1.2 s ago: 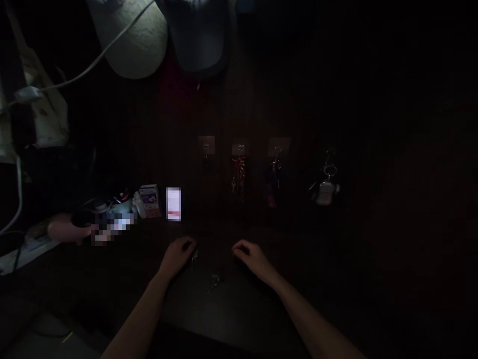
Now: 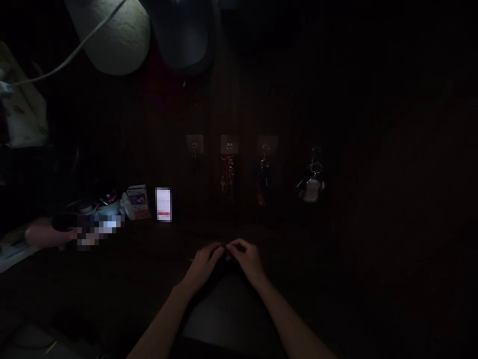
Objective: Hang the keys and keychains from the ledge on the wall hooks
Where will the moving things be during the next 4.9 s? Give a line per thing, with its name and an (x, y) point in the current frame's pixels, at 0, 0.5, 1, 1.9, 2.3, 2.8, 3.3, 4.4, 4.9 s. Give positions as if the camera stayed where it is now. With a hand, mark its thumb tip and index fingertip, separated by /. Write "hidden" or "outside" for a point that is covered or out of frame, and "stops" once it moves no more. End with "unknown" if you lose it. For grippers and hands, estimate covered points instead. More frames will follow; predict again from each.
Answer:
dark bunch of keys: (226, 254) (223, 248) (222, 250) (225, 250) (225, 250) (223, 252) (217, 244) (194, 160) (195, 162)
left hand: (221, 248)/(227, 246) (217, 247)/(218, 238) (219, 249)/(220, 237) (218, 250)/(224, 244) (218, 247)/(224, 248) (220, 248)/(220, 251) (215, 235)/(214, 239) (191, 154)/(190, 156) (192, 178)/(194, 176)
right hand: (227, 244)/(228, 248) (228, 242)/(227, 239) (229, 243)/(228, 239) (231, 243)/(229, 239) (232, 244)/(228, 238) (228, 248)/(225, 242) stops

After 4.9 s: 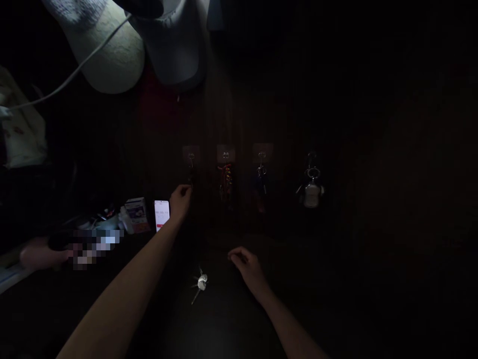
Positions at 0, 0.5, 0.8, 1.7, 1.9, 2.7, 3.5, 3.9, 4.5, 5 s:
bunch of silver keys: (202, 282) (202, 282) (202, 282) (240, 261) (240, 260) (222, 271) (225, 270) (227, 270) (212, 232) (199, 181)
left hand: (190, 189)/(192, 188) (195, 233)/(197, 232) (196, 251)/(198, 250) (207, 281)/(209, 283) (215, 269)/(217, 273) (221, 261)/(222, 263) (219, 261)/(219, 257) (215, 257)/(216, 253) (200, 250)/(200, 248) (197, 248)/(198, 248)
right hand: (232, 255)/(229, 257) (232, 256)/(229, 257) (232, 255)/(229, 257) (245, 246)/(243, 247) (243, 248)/(241, 249) (226, 262)/(226, 263) (233, 256)/(235, 262) (232, 255)/(235, 260) (217, 221)/(218, 225) (202, 170)/(202, 173)

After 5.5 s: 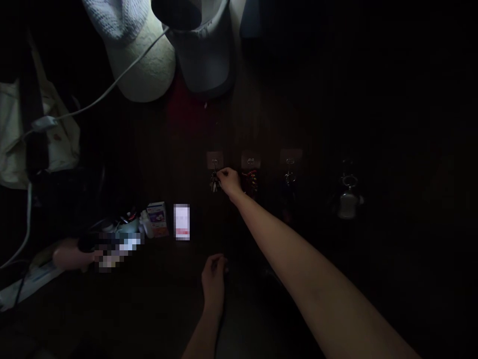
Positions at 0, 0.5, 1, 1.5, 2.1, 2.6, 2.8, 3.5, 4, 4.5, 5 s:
small set of silver keys: hidden hidden hidden (266, 278) (266, 277) (263, 282) (259, 290) (261, 296) (255, 289) (257, 286) (261, 280)
left hand: (224, 258)/(223, 257) (225, 258)/(224, 258) (226, 260)/(225, 258) (229, 262)/(228, 260) (234, 265)/(234, 264) (243, 274)/(245, 264) (247, 285)/(254, 274) (252, 286)/(255, 284) (250, 274)/(247, 277) (251, 274)/(248, 277) (256, 281)/(253, 276)
right hand: (218, 173)/(217, 175) (222, 189)/(221, 187) (237, 229)/(234, 226) (269, 260)/(264, 258) (278, 278)/(271, 272) (271, 288)/(263, 278) (267, 292)/(255, 282) (263, 296)/(257, 288) (262, 286)/(256, 287) (262, 287)/(259, 285) (267, 278)/(260, 275)

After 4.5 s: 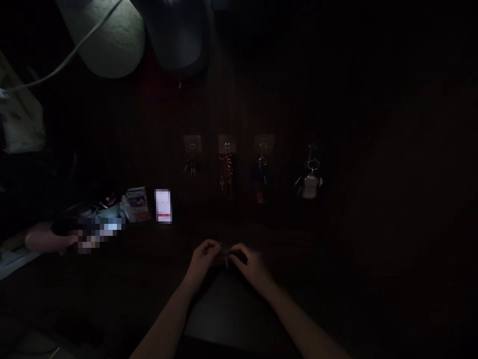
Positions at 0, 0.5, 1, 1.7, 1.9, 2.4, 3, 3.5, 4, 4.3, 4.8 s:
small set of silver keys: (226, 255) (230, 250) (229, 256) (226, 253) (211, 238) (189, 174) (192, 164) stops
left hand: (221, 246)/(219, 249) (225, 251)/(224, 248) (224, 251)/(225, 243) (222, 247)/(221, 248) (213, 230)/(211, 233) (188, 165)/(188, 166) (190, 154)/(194, 155) (189, 156)/(191, 156) (191, 183)/(190, 182) (206, 222)/(207, 223) (220, 263)/(223, 264)
right hand: (230, 255)/(228, 254) (234, 247)/(230, 247) (232, 251)/(226, 247) (231, 253)/(227, 249) (232, 251)/(228, 248) (233, 249)/(228, 247) (233, 247)/(228, 246) (235, 246)/(230, 247) (242, 242)/(237, 243) stops

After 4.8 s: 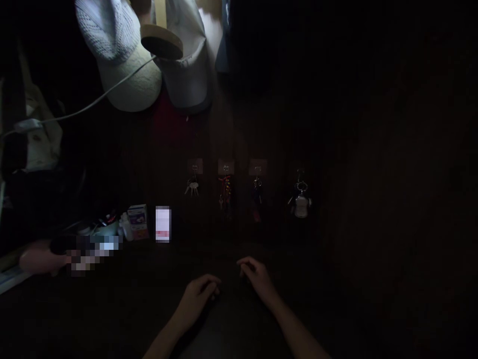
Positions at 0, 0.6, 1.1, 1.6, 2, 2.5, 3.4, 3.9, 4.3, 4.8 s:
bunch of silver keys: hidden hidden hidden hidden hidden hidden (193, 184) (194, 175) (196, 169) (197, 170)
small set of silver keys: (193, 186) (193, 186) (193, 186) (193, 186) (193, 186) (193, 186) (191, 184) (189, 176) (191, 169) (193, 168)
left hand: (219, 282)/(222, 284) (216, 280)/(220, 288) (222, 291)/(224, 295) (212, 268)/(212, 234) (199, 262)/(194, 228) (203, 221)/(204, 218) (200, 188)/(193, 185) (204, 182)/(195, 177) (199, 172)/(195, 171) (200, 175)/(197, 170)
right hand: (241, 263)/(237, 265) (241, 275)/(237, 276) (254, 290)/(250, 290) (306, 269)/(291, 235) (304, 265)/(293, 232) (248, 270)/(245, 268) (251, 276)/(245, 275) stops

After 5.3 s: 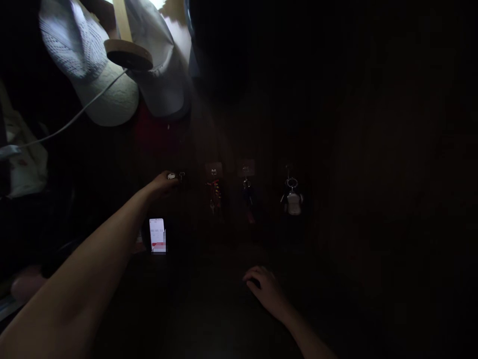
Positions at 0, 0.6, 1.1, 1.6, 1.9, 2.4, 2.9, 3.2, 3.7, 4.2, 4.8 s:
dark bunch of keys: hidden hidden hidden hidden hidden hidden (181, 191) (183, 190) (179, 186) (200, 223) hidden
bunch of silver keys: (175, 178) (173, 183) (172, 181) (170, 182) (172, 175) (182, 216) (192, 257) stops
small set of silver keys: (172, 177) (170, 183) (169, 181) (168, 183) (169, 174) (181, 215) (192, 257) stops
left hand: (182, 183)/(179, 177) (182, 190)/(180, 183) (183, 186)/(180, 181) (176, 180)/(177, 179) (175, 180)/(174, 176) (187, 248)/(190, 237) (188, 196)/(180, 191) (189, 192)/(184, 190) (181, 189)/(180, 186) (199, 223)/(205, 217) (205, 188)/(210, 176)
right hand: (249, 280)/(244, 282) (198, 193)/(186, 179) (193, 188)/(181, 180) (194, 197)/(182, 180) (194, 197)/(183, 180) (195, 194)/(182, 180) (194, 190)/(182, 181) (194, 185)/(183, 180) (196, 188)/(182, 181) (213, 197)/(225, 190) (216, 194)/(218, 191)

